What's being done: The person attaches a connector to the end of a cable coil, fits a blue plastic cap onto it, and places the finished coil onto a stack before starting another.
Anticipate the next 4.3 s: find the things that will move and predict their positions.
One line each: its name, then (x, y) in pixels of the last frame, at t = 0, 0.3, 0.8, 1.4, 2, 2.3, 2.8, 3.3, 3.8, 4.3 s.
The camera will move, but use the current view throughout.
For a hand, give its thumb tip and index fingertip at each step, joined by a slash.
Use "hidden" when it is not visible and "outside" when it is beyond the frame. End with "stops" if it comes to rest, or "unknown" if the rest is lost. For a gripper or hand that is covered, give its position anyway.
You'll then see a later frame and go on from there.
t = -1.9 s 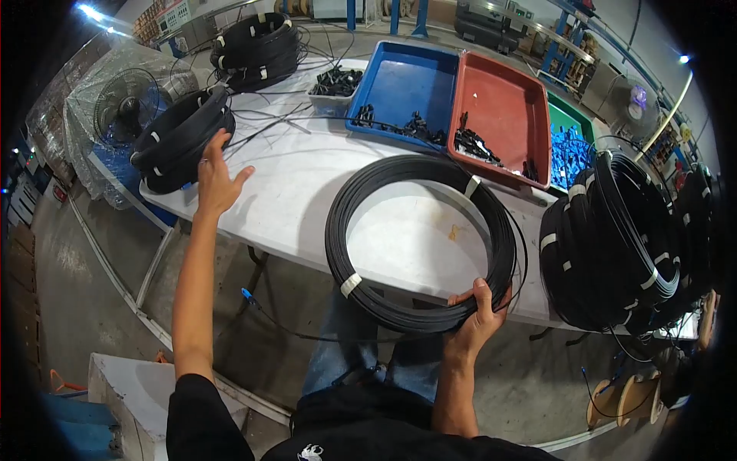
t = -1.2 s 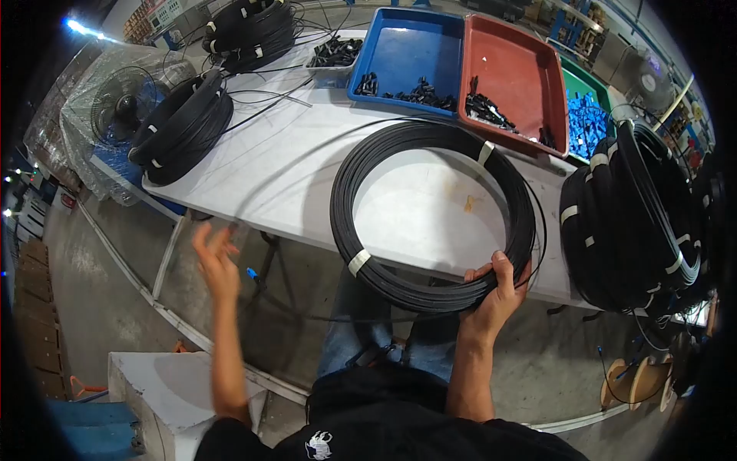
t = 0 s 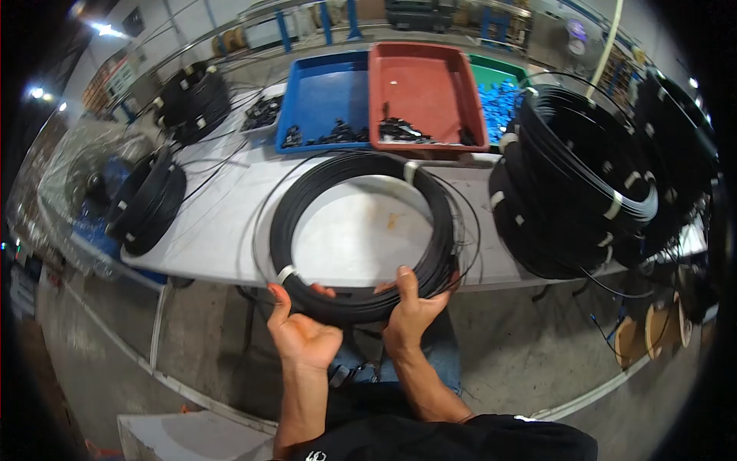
large black cable coil with blue connectors: (363, 237) (361, 230) (313, 218) (604, 89) (610, 116) (613, 118) (606, 124) (591, 140) (586, 152) (584, 153)
left hand: (265, 284)/(304, 282) (282, 281)/(297, 286) (244, 295)/(245, 263) (537, 51)/(522, 44) (549, 62)/(547, 55) (558, 57)/(569, 52) (580, 75)/(596, 72) (575, 78)/(592, 70) (573, 80)/(591, 77) (577, 89)/(582, 77)
right hand: (400, 272)/(444, 258) (361, 289)/(453, 251) (400, 242)/(445, 148) (667, 141)/(681, 158) (664, 157)/(683, 171) (629, 178)/(669, 154) (598, 151)/(618, 130) (633, 46)/(625, 33) (640, 71)/(634, 69) (642, 89)/(642, 88)

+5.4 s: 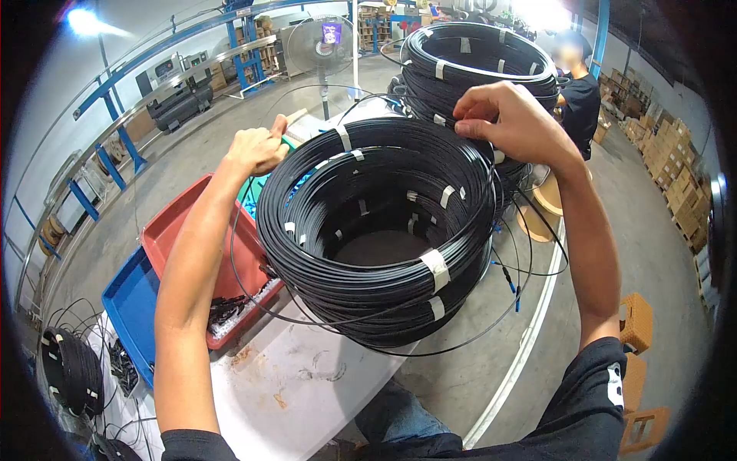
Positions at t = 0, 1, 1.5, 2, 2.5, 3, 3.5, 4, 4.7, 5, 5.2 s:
large black cable coil with blue connectors: (375, 207) (380, 217) (379, 229) (388, 233) (386, 234) (387, 229) stops
left hand: (284, 144)/(273, 131) (366, 351)/(366, 239) (326, 341)/(352, 250) (332, 344)/(364, 273) (216, 332)/(168, 259) (164, 268)/(143, 257) (274, 138)/(278, 105) (282, 152)/(288, 122) (283, 159)/(273, 140) (284, 171)/(280, 158) (260, 155)/(276, 149)
right hand: (462, 128)/(460, 116) (474, 302)/(401, 211) (463, 311)/(390, 253) (463, 315)/(386, 268) (473, 336)/(433, 246) (465, 258)/(441, 186) (477, 52)/(451, 4) (493, 128)/(480, 113) (483, 148)/(470, 137) (484, 150)/(470, 141) (489, 146)/(484, 131)

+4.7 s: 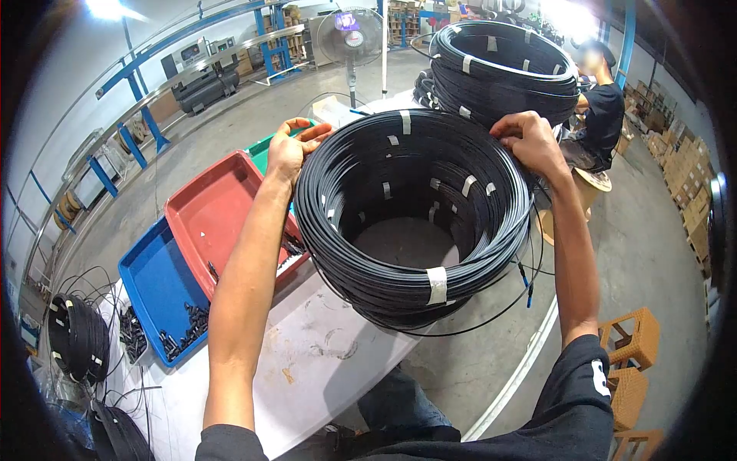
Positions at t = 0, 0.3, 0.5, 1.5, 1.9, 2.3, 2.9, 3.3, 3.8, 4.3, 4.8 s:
small black cable coil with tape bands: (67, 337) (67, 337) (67, 337) (67, 337) (67, 337) (67, 337) (67, 337) (67, 337) (67, 335) (64, 332) (41, 326)
left hand: (314, 138)/(306, 120) (313, 151)/(310, 139) (294, 132)/(308, 128) (260, 144)/(270, 147) (167, 253)/(174, 250) (182, 424)/(183, 420) outside outside (72, 333)/(63, 328) (69, 311)/(52, 313) unknown
right hand: (505, 141)/(494, 130) (506, 143)/(493, 134) (511, 139)/(507, 125) (540, 160)/(539, 154) (529, 336)/(528, 297) outside/(310, 449) outside (229, 447)/(224, 442) (228, 440)/(223, 436) (222, 435)/(216, 433) (218, 434)/(213, 431)

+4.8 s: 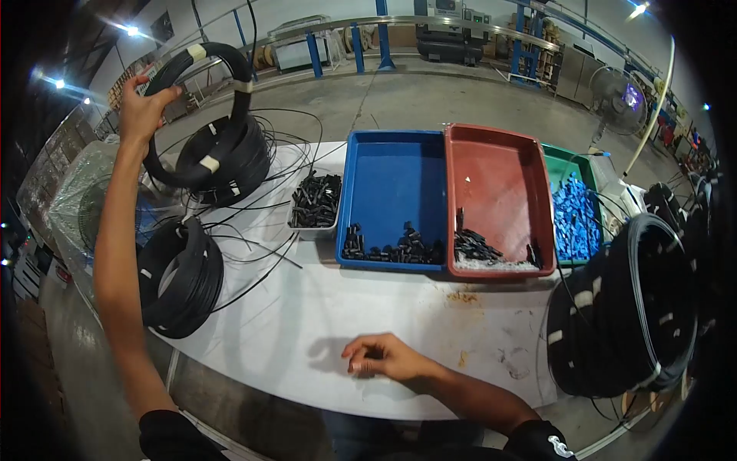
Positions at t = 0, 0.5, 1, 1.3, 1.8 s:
small black cable coil with tape bands: (196, 115) (224, 318) (400, 374) (436, 379) (437, 391)
left hand: (177, 87)/(150, 80) (89, 381)/(72, 283) (417, 340)/(385, 285) (455, 338)/(443, 302) (433, 340)/(449, 308)
right hand: (352, 368)/(344, 359) (418, 457)/(440, 216) (458, 405)/(504, 362) (504, 389)/(537, 361) (528, 354)/(552, 324)

